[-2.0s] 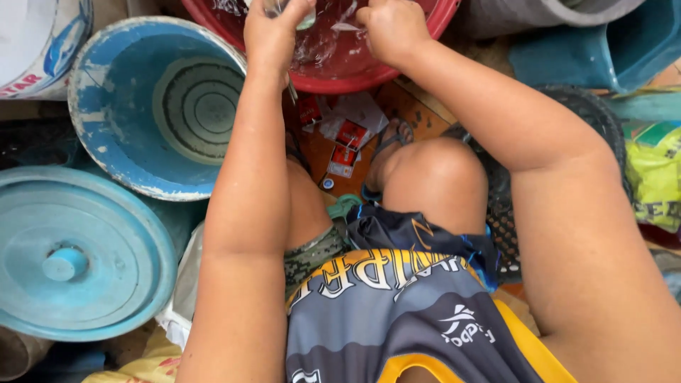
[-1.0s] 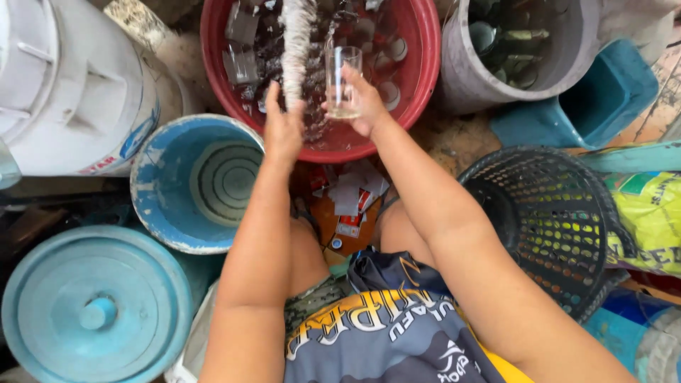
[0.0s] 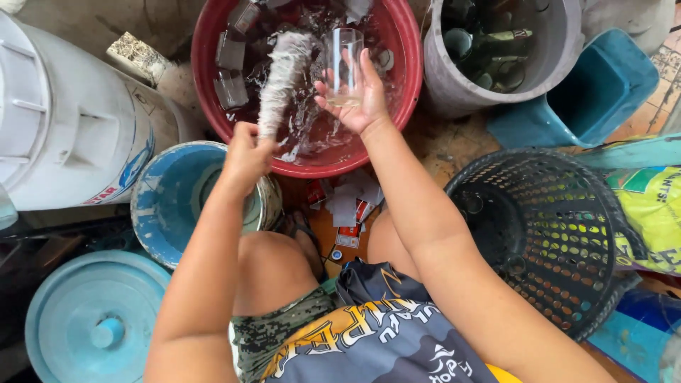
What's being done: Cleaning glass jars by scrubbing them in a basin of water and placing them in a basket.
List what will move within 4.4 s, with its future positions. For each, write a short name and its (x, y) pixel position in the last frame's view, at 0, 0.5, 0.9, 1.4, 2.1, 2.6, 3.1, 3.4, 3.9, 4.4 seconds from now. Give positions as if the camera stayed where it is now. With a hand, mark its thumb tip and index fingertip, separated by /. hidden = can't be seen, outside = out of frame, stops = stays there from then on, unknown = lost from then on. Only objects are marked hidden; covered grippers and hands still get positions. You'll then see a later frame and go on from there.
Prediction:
cloth-wrapped scrubbing stick: (276, 96) (282, 69) (286, 79) (309, 114) (263, 77) (276, 74) (281, 82) (296, 110) (291, 108) (296, 116)
clear glass jar: (344, 67) (321, 90) (322, 90) (327, 68) (325, 73) (321, 81) (316, 93) (322, 77) (322, 84) (323, 73)
left hand: (272, 142)/(262, 135) (274, 118)/(271, 82) (281, 128)/(271, 97) (286, 163)/(289, 130) (259, 122)/(250, 88) (277, 128)/(269, 90) (269, 139)/(270, 107) (280, 162)/(284, 132) (276, 160)/(281, 132) (278, 169)/(280, 137)
right hand: (365, 53)/(342, 50) (337, 64)/(323, 67) (333, 65)/(315, 71) (343, 63)/(331, 62) (346, 63)/(316, 71) (338, 67)/(312, 76) (328, 72)/(310, 74) (337, 62)/(330, 61) (334, 65)/(333, 60) (338, 64)/(324, 64)

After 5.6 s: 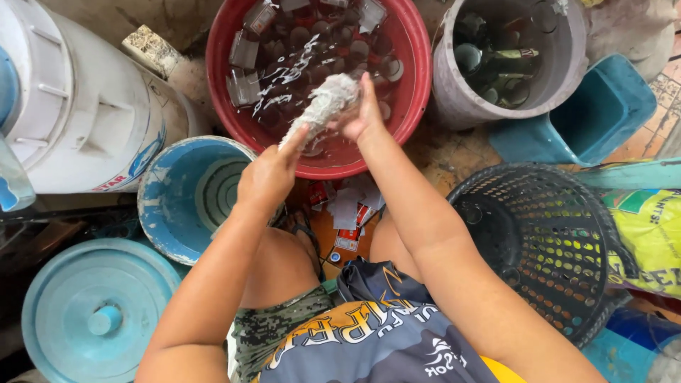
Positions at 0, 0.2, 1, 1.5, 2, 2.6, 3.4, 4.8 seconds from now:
cloth-wrapped scrubbing stick: (319, 111) (327, 119) (295, 120) (291, 121) (300, 115) (307, 115) (318, 104) (273, 112)
clear glass jar: (347, 109) (339, 115) (372, 123) (338, 117) (333, 106) (338, 107) (347, 105) (374, 103)
left hand: (296, 157)/(307, 130) (302, 159)/(312, 135) (289, 149)/(279, 136) (267, 148)/(273, 127) (272, 119)/(269, 104) (287, 135)/(280, 132) (304, 107)/(288, 110) (273, 161)/(266, 147)
right hand: (367, 71)/(336, 82) (363, 76)/(333, 86) (376, 133)/(366, 127) (334, 138)/(340, 100) (332, 123)/(334, 85) (342, 115)/(339, 88) (352, 118)/(351, 86) (378, 87)/(360, 105)

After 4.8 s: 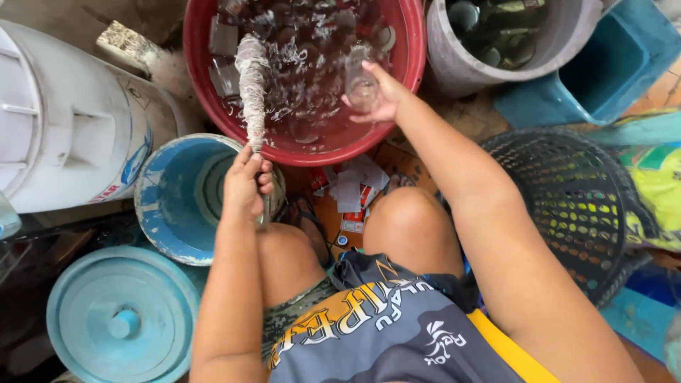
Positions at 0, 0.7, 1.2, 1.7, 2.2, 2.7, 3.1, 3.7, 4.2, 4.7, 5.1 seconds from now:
cloth-wrapped scrubbing stick: (253, 104) (268, 113) (270, 112) (242, 114) (237, 129) (251, 127) (226, 103) (245, 102) (239, 100) (242, 102) (265, 77)
clear glass jar: (362, 81) (354, 93) (366, 92) (472, 176) (527, 220) (525, 224) (498, 184) hidden hidden hidden hidden
glass jar with red label: hidden hidden hidden hidden hidden hidden hidden hidden (348, 95) (347, 99) (335, 91)
left hand: (260, 156)/(252, 141) (274, 156)/(264, 140) (271, 154)/(272, 149) (246, 153)/(238, 145) (236, 160)/(232, 155) (249, 161)/(244, 156) (244, 153)/(225, 141) (266, 154)/(260, 133) (266, 155)/(255, 134) (270, 151)/(262, 131) (314, 137)/(292, 114)
right hand: (363, 63)/(347, 84) (360, 108)/(351, 85) (390, 110)/(383, 81) unknown

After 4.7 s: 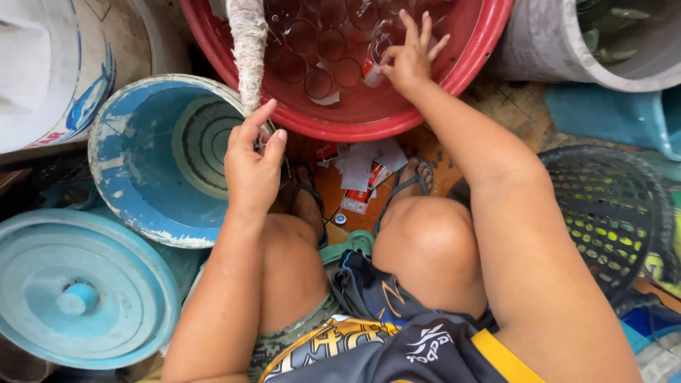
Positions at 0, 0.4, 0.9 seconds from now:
cloth-wrapped scrubbing stick: (249, 55) (290, 25) (308, 6)
glass jar with red label: (379, 62) (380, 60) (346, 81)
left hand: (281, 135)/(273, 104) (345, 129)/(318, 85) (358, 111)/(325, 64)
right hand: (381, 71)/(383, 68) (383, 63)/(396, 59) (341, 91)/(369, 59)

